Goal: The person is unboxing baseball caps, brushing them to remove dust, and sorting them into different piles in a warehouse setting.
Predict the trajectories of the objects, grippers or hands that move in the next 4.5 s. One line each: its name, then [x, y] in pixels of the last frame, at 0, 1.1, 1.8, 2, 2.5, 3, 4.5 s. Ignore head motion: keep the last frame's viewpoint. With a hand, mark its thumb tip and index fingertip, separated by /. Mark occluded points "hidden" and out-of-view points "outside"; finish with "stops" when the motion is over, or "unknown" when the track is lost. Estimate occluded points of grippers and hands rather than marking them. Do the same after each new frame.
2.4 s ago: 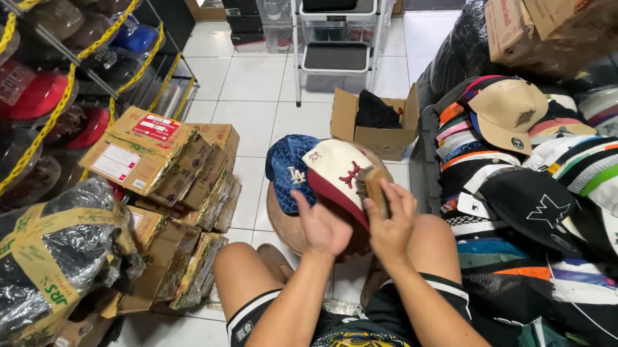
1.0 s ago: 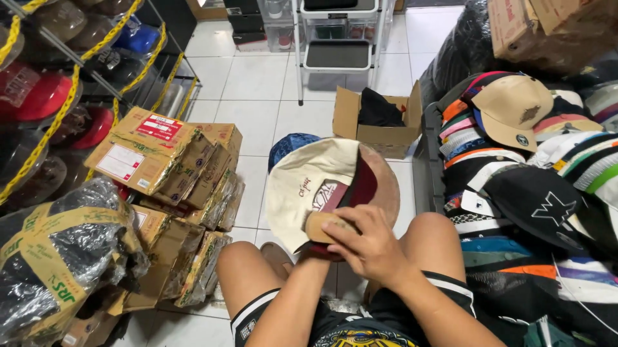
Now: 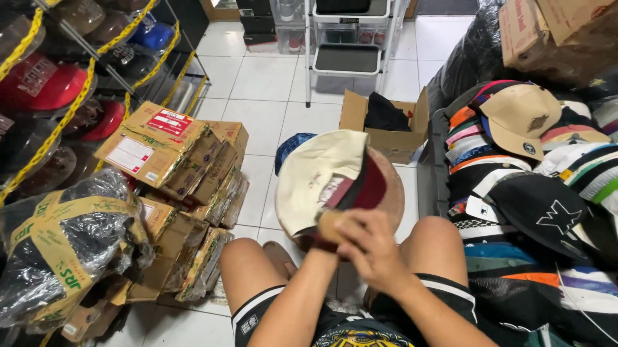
cream cap with maroon brim: [326, 183] [325, 194] [390, 180] [375, 179] [370, 180] [515, 188] [557, 236]
wooden cleaning brush: [335, 227] [531, 277] [535, 293] stops
left hand: [275, 197]/[301, 201] [304, 203]/[325, 206] [357, 212]/[359, 192] [361, 213]/[350, 197] [354, 222]/[347, 215] [336, 236]/[332, 237] [332, 240]/[330, 246]
right hand: [342, 247]/[338, 224] [548, 263]/[555, 275] [407, 237]/[409, 219] [383, 227]/[388, 219] [388, 220]/[394, 215] [564, 232]/[566, 231] [520, 146]/[521, 148]

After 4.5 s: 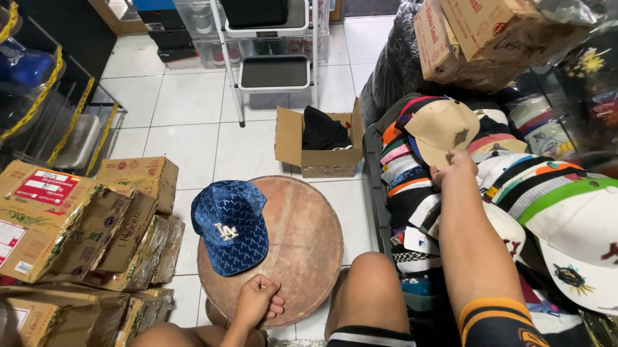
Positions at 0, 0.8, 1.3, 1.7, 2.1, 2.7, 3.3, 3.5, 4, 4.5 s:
tan baseball cap: [443, 131] [449, 156] [468, 152] [363, 230] [275, 260] [260, 271] [296, 277] [299, 280] [288, 284] [254, 309]
left hand: [276, 284]/[274, 290] [277, 285]/[274, 292] [278, 289]/[276, 293] [299, 273]/[315, 263] [259, 273]/[271, 248] [271, 303]/[280, 256] [259, 272]/[236, 241] [252, 272]/[241, 241] [225, 270]/[233, 241] [242, 274]/[196, 237]
right hand: [455, 151]/[456, 152] [459, 183]/[459, 177] [490, 170]/[488, 168] [368, 272]/[384, 251] [353, 278]/[358, 247] [324, 293]/[325, 271] [359, 271]/[357, 261] [362, 271]/[359, 262] [355, 284]/[347, 271] [347, 331]/[335, 307]

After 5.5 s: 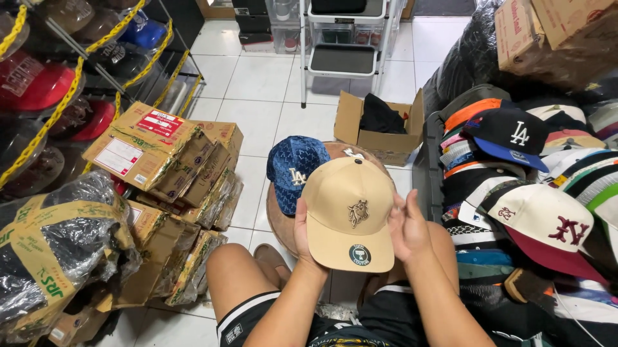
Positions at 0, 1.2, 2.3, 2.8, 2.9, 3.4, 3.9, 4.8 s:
tan baseball cap: [350, 212] [344, 218] [542, 228] [536, 231] [538, 230] [549, 236] stops
black LA cap with blue brim: [510, 137] [510, 137] [510, 137] [510, 137] [510, 137] [510, 137] [497, 136] [362, 181]
left hand: [301, 205]/[324, 191] [290, 210]/[312, 191] [336, 224]/[336, 217] [335, 225]/[335, 218] [335, 226]/[336, 218] [332, 227]/[333, 220] [329, 228]/[330, 222] [332, 203]/[346, 193]
right hand: [417, 192]/[389, 186] [397, 207]/[374, 206] [571, 270]/[597, 274] [575, 267]/[594, 275] [578, 263]/outside [509, 164]/[516, 160] [510, 162]/[508, 160] [376, 228]/[387, 223]

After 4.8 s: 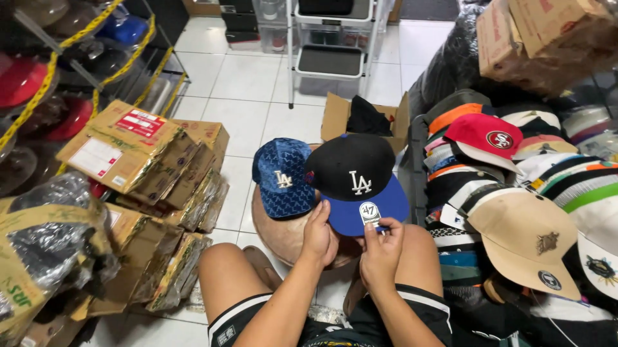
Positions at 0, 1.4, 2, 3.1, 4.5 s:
black LA cap with blue brim: [355, 181] [332, 179] [308, 173] [330, 195] [329, 199]
left hand: [325, 203]/[339, 193] [296, 196]/[309, 187] [285, 192]/[293, 184] [304, 204]/[307, 192] [332, 222]/[332, 213]
right hand: [369, 228]/[379, 222] [363, 227]/[366, 216] [349, 206]/[352, 193] [357, 207]/[357, 203] [365, 214]/[363, 208]

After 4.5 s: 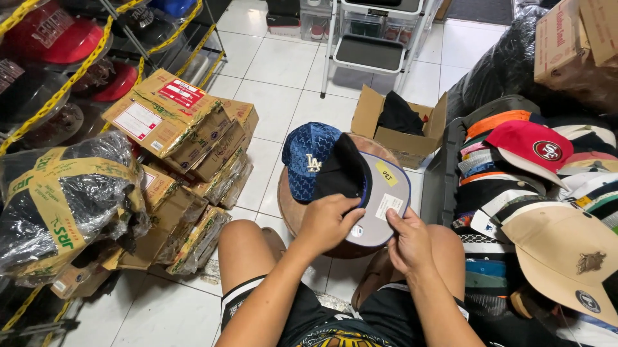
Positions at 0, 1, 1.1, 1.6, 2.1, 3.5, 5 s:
wooden cleaning brush: [525, 305] [525, 305] [525, 305] [525, 305] hidden [450, 225] [361, 193]
black LA cap with blue brim: [359, 189] [365, 190] [366, 190] [352, 201] [355, 209] [347, 209] [330, 233]
left hand: [360, 211]/[361, 203] [358, 210]/[363, 199] [358, 213]/[365, 199] [362, 224]/[359, 200] [343, 197]/[340, 202] [348, 194]/[376, 177] [313, 156]/[368, 192]
right hand: [392, 209]/[390, 203] [397, 212]/[395, 206] [401, 213]/[398, 205] [397, 211]/[389, 200] [389, 229]/[403, 216] [481, 209]/[467, 198] [376, 201]/[357, 191]

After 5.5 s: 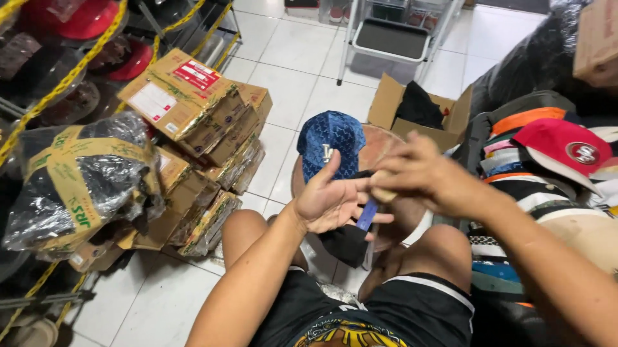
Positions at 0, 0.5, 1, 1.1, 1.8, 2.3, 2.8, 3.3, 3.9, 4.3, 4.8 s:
wooden cleaning brush: [383, 187] [379, 187] [371, 205] [380, 192] [459, 118] [390, 176] [418, 141] [420, 144] [468, 206] [480, 252] [510, 306]
black LA cap with blue brim: [348, 227] [347, 226] [343, 228] [348, 226] [357, 206] [354, 228] [359, 214] [358, 203] [350, 194] [369, 193] [367, 194]
left hand: [331, 147]/[390, 182] [328, 149]/[385, 182] [329, 152]/[387, 183] [330, 150]/[389, 182] [325, 158]/[388, 180] [320, 155]/[392, 181] [315, 155]/[389, 181] [316, 159]/[389, 175] [342, 170]/[384, 172] [373, 196]/[382, 172] [372, 191]/[373, 166]
right hand: [395, 194]/[372, 183] [395, 189]/[370, 181] [372, 199]/[363, 209] [395, 197]/[369, 183] [468, 142]/[464, 103] [406, 183]/[382, 171] [424, 151]/[413, 130] [426, 155]/[416, 132] [496, 191]/[471, 179] [482, 242]/[487, 231] [527, 299]/[529, 303]

